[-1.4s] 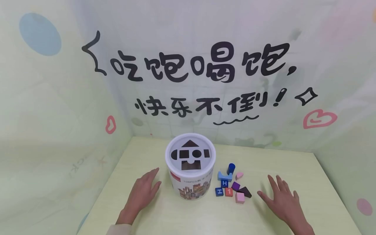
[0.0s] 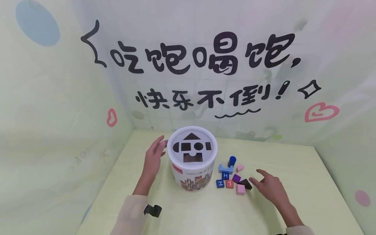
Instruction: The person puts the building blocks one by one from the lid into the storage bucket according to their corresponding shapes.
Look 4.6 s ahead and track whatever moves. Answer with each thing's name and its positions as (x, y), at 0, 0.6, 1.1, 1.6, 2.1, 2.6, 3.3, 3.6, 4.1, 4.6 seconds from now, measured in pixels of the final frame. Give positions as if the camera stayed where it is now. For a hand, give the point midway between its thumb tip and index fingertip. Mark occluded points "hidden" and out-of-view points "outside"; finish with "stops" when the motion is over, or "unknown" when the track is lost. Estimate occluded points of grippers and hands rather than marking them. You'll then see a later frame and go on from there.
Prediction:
dark brown triangle block: (246, 184) (246, 184) (246, 184) (245, 183) (245, 182) (245, 182) (246, 179) (245, 175) (243, 170) (241, 162)
left hand: (159, 139) (166, 140) (166, 141) (165, 141) (166, 140) (167, 138) stops
right hand: (248, 175) (248, 179) (243, 183) (241, 183) (241, 184) (242, 183) (243, 180) (242, 175) (241, 170) (238, 163)

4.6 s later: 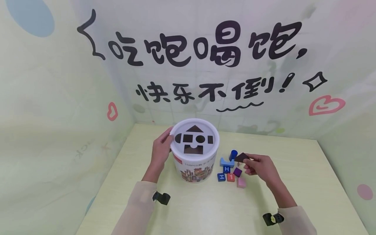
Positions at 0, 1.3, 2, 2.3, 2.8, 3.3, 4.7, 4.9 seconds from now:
dark brown triangle block: (242, 157) (233, 144) (228, 140) (225, 139) (220, 138) (214, 135) (197, 125) (196, 125)
right hand: (239, 157) (230, 144) (224, 140) (222, 139) (216, 137) (210, 134) (194, 124) (192, 124)

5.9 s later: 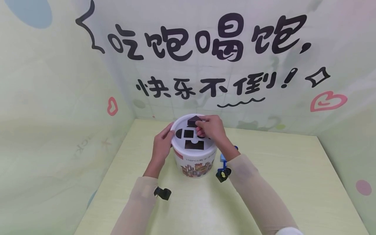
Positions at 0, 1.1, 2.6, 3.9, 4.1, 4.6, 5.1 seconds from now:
right hand: (192, 120) (191, 121) (192, 122) (216, 120) (220, 123) (226, 133) (228, 139)

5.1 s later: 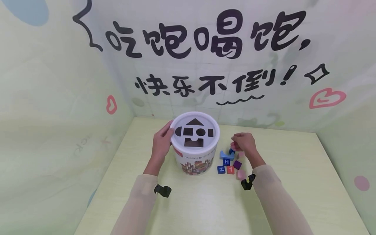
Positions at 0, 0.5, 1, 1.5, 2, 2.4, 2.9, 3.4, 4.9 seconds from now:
dark blue cylinder block: (232, 150) (232, 150) (233, 148) (233, 147) (234, 147) (235, 146) (236, 141) (235, 134) (226, 120)
right hand: (227, 137) (228, 141) (227, 144) (226, 145) (226, 146) (227, 144) (229, 139) (228, 132) (218, 120)

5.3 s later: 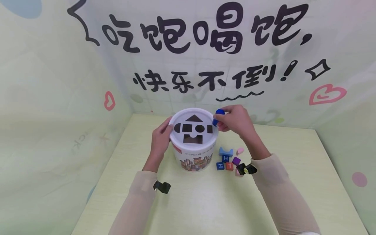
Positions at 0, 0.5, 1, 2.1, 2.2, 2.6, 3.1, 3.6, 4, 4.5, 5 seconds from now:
dark blue cylinder block: (218, 117) (209, 120) (204, 121) (201, 124) (201, 124) (201, 124) (201, 124) hidden hidden hidden hidden
right hand: (210, 117) (201, 119) (196, 121) (194, 122) (194, 122) (194, 123) (194, 123) (197, 121) (202, 122) (208, 123) (217, 124)

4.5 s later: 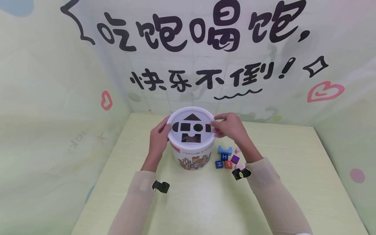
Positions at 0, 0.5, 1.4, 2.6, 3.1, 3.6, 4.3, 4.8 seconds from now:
right hand: (206, 122) (215, 123) (224, 131) (230, 138) (233, 142) (234, 145) (232, 149) (232, 149)

